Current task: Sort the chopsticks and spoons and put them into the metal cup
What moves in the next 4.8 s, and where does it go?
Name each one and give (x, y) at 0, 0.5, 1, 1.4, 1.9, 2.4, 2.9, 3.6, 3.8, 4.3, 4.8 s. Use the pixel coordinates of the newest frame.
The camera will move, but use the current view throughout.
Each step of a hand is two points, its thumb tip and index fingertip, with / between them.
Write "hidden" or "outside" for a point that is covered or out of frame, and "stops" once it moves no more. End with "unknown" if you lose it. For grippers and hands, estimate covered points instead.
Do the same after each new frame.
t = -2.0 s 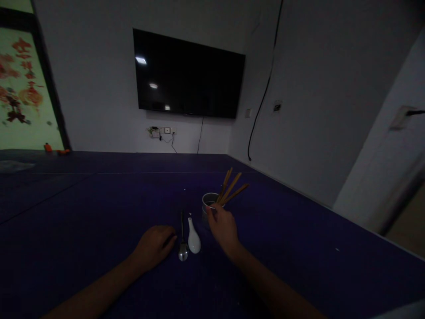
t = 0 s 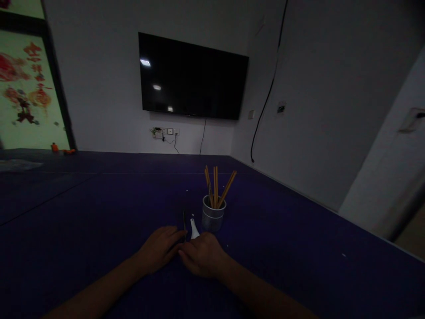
long metal spoon: (185, 231) (182, 241) (181, 242) (178, 240) (185, 247) (172, 266) (161, 253) (166, 232) (164, 231) (170, 245) (216, 211)
left hand: (179, 246)/(186, 236) (176, 244)/(182, 246) (179, 243)/(181, 248) (177, 242)/(182, 247) (177, 244)/(185, 240) (170, 269)/(181, 262) (169, 250)/(174, 247) (165, 228)/(169, 239) (164, 225)/(169, 237) (167, 230)/(178, 234) (185, 256)/(186, 253)
right hand: (181, 252)/(184, 255) (184, 245)/(188, 247) (186, 243)/(190, 247) (185, 243)/(191, 248) (186, 243)/(188, 244) (186, 242)/(179, 229) (185, 241)/(185, 235) (183, 251)/(175, 250) (183, 257)/(169, 255) (173, 267)/(167, 263) (225, 227)/(216, 227)

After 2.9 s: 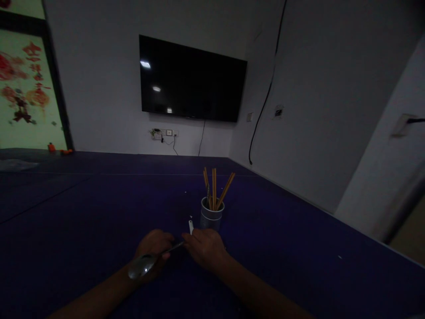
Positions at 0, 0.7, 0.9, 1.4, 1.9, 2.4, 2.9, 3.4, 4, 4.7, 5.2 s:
long metal spoon: (159, 255) (164, 233) (163, 233) (168, 247) (215, 213) (222, 209) (223, 208) stops
left hand: (167, 253)/(172, 249) (163, 230)/(167, 241) (162, 227)/(167, 239) (165, 232)/(176, 236) (183, 259)/(184, 256) (184, 256)/(182, 259) (183, 256)/(181, 259) (183, 255)/(181, 259) (184, 256)/(181, 261) stops
right hand: (183, 243)/(183, 237) (181, 253)/(173, 253) (181, 260)/(167, 257) (171, 270)/(165, 265) (224, 229)/(215, 229) (224, 212)/(217, 215) (226, 208)/(219, 211) (218, 205)/(214, 212) (217, 205)/(215, 210) (219, 202)/(219, 207) (220, 204)/(217, 207)

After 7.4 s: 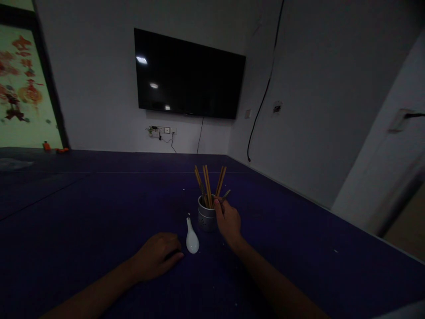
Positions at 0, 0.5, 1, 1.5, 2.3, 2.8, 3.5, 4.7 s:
right hand: (217, 201)/(213, 199) (217, 201)/(215, 196) (217, 201)/(214, 198) (217, 201)/(213, 198) (216, 201)/(212, 201) (216, 201)/(212, 202) (217, 201)/(219, 194) (226, 198)/(234, 191)

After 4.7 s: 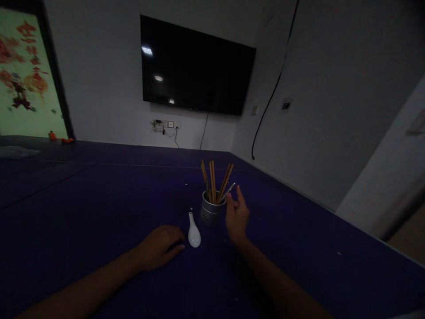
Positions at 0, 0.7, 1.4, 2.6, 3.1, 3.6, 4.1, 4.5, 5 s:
white soup spoon: (194, 231) (193, 227) (193, 228) (189, 233) (221, 198) (221, 198) (218, 202) stops
left hand: (185, 248)/(185, 247) (184, 248)/(185, 247) (185, 247)/(184, 247) (180, 234)/(177, 237) (181, 236)/(180, 239) (182, 237)/(179, 241) stops
right hand: (231, 195)/(239, 188) (186, 231)/(195, 235) (192, 235)/(197, 231) (193, 228)/(187, 227) (230, 195)/(223, 196) (220, 195)/(220, 205) (225, 196)/(218, 200) (223, 197)/(217, 198) (217, 199)/(214, 200)

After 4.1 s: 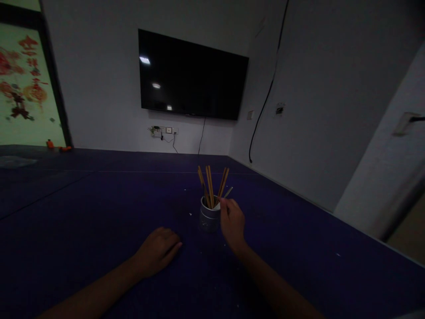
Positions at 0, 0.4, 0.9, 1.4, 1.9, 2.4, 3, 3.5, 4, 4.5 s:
metal cup: (210, 214) (210, 214) (210, 214) (210, 214) (210, 214) (210, 214) (210, 214) (216, 211) (241, 205) (241, 206)
long metal spoon: (225, 197) (225, 197) (225, 197) (225, 197) (225, 197) (225, 197) (225, 197) (228, 196) (254, 195) (255, 196)
white soup spoon: (216, 206) (216, 207) (215, 207) (215, 207) (215, 207) (215, 207) (215, 207) (219, 204) (242, 199) (242, 200)
bunch of wooden chopsticks: (212, 189) (212, 189) (212, 189) (212, 189) (212, 189) (212, 189) (212, 189) (215, 186) (242, 183) (243, 185)
left hand: (181, 244)/(178, 250) (181, 244)/(178, 249) (181, 244)/(177, 250) (182, 245)/(179, 249) (182, 261)/(175, 255) (183, 260)/(175, 255) (182, 247)/(176, 253) stops
right hand: (223, 200)/(216, 205) (221, 201)/(216, 203) (215, 204)/(213, 205) (212, 211)/(208, 207) (171, 262)/(178, 260) (172, 262)/(176, 260) (206, 210)/(234, 194) (209, 209)/(229, 195) (231, 200)/(256, 196) (232, 202)/(258, 197)

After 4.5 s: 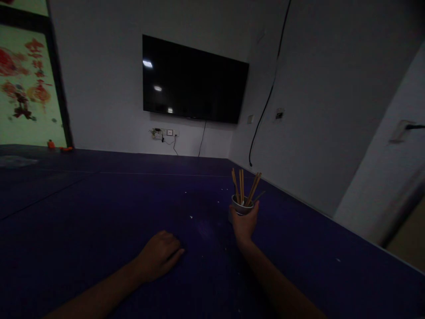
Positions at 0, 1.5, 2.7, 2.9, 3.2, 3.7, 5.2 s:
metal cup: (242, 210) (240, 212) (242, 210) (236, 209) (225, 207) (189, 226) (175, 228)
long metal spoon: (256, 200) (255, 201) (256, 201) (250, 199) (240, 196) (202, 209) (189, 205)
white soup spoon: (242, 204) (242, 204) (243, 203) (237, 204) (227, 204) (192, 222) (179, 220)
bunch of wooden chopsticks: (243, 189) (243, 189) (243, 188) (237, 187) (225, 184) (184, 199) (172, 197)
left hand: (183, 250)/(178, 257) (181, 251)/(177, 258) (183, 251)/(177, 258) (183, 251)/(177, 258) (183, 249)/(178, 249) (179, 245)/(177, 215) (174, 180)/(180, 182)
right hand: (232, 206)/(258, 201) (191, 255)/(188, 260) (231, 205)/(258, 202) unknown

